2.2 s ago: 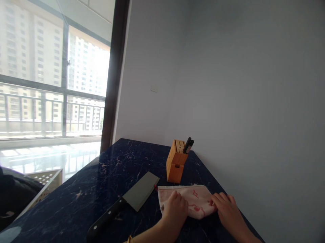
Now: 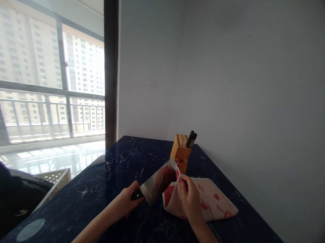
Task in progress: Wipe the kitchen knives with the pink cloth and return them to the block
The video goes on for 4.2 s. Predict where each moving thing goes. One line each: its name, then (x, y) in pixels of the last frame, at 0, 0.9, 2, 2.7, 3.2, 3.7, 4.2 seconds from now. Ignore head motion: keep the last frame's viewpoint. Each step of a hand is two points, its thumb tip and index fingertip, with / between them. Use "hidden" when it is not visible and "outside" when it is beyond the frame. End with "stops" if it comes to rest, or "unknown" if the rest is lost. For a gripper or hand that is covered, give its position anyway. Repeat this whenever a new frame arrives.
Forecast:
pink patterned cloth: (204, 200) (195, 200) (195, 202) (196, 203) (198, 203) (200, 202) (201, 202)
cleaver with black handle: (151, 189) (160, 191) (159, 193) stops
left hand: (143, 197)/(140, 195) (144, 208)/(149, 196) (144, 208)/(149, 199) (143, 208)/(149, 197) (143, 208)/(149, 199) (141, 207)/(147, 199) (141, 207)/(147, 199)
right hand: (182, 181)/(179, 180) (167, 191)/(162, 180) (167, 195)/(161, 185) (170, 190)/(164, 186) (177, 197)/(170, 194) (180, 199)/(173, 198) (180, 203)/(174, 201)

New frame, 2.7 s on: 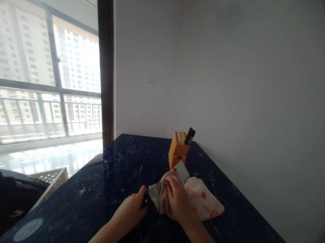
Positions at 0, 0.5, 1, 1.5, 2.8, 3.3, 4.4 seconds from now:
pink patterned cloth: (194, 198) (196, 198) (198, 197) (199, 197) (198, 196) (200, 195) (201, 194)
right hand: (169, 187)/(163, 183) (175, 193)/(169, 190) (178, 195)/(172, 195) (178, 198)/(172, 197) (172, 185)/(166, 180) (178, 179)/(172, 173) (181, 180)/(177, 177)

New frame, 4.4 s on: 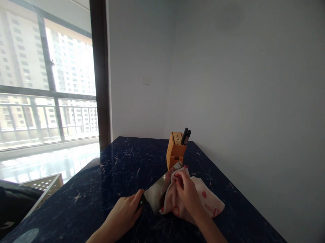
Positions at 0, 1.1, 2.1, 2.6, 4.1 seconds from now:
pink patterned cloth: (199, 194) (194, 197) (201, 197) (195, 199) (189, 202)
right hand: (179, 181)/(174, 178) (167, 187)/(161, 183) (181, 180)/(179, 178) (170, 199)/(165, 198) (188, 175)/(187, 174)

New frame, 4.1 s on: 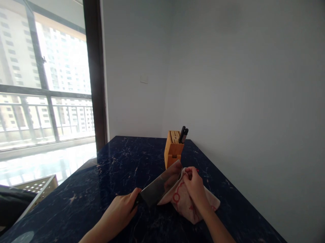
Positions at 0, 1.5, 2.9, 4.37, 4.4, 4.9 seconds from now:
pink patterned cloth: (186, 199) (196, 193) (184, 200) stops
cleaver with black handle: (153, 191) (153, 192) (161, 181) (164, 179) stops
right hand: (185, 173)/(185, 172) (176, 176)/(174, 173) (153, 197)/(147, 195) (152, 200)/(147, 200) stops

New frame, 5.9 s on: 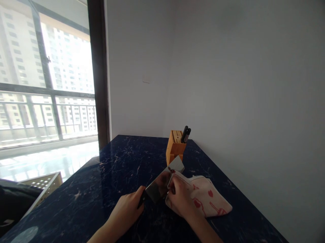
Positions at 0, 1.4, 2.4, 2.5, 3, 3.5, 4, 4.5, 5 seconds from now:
pink patterned cloth: (199, 196) (205, 194) (187, 201) (187, 201) (187, 201) (188, 201) (197, 199) (205, 196) (203, 197)
cleaver with black handle: (157, 187) (159, 191) (165, 178) (165, 178) (166, 178) (163, 180) (157, 186) (157, 189) (157, 190)
right hand: (173, 190)/(170, 188) (186, 166)/(186, 163) (153, 199)/(149, 199) (152, 198)/(148, 198) (152, 198)/(148, 196) (155, 202)/(152, 201) (166, 196)/(164, 194) (185, 170)/(184, 170) (175, 175)/(175, 174)

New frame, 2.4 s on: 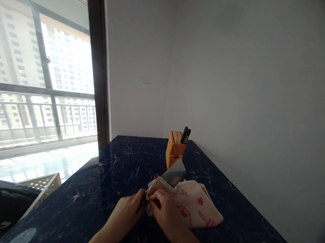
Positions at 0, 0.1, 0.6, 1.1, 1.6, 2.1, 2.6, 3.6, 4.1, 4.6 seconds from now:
pink patterned cloth: (187, 202) (187, 202) (186, 202) (188, 203) (197, 200) (205, 197) (203, 198) (191, 204) stops
cleaver with black handle: (165, 180) (165, 179) (165, 179) (163, 181) (156, 188) (157, 190) (157, 191) (168, 180) (166, 181) (161, 183)
right hand: (152, 201)/(148, 201) (152, 200)/(147, 199) (152, 200)/(148, 198) (155, 204)/(151, 202) (166, 197)/(163, 196) (184, 171)/(184, 171) (175, 176)/(175, 175) (155, 197)/(152, 197) (156, 203)/(152, 202) (159, 209)/(154, 208)

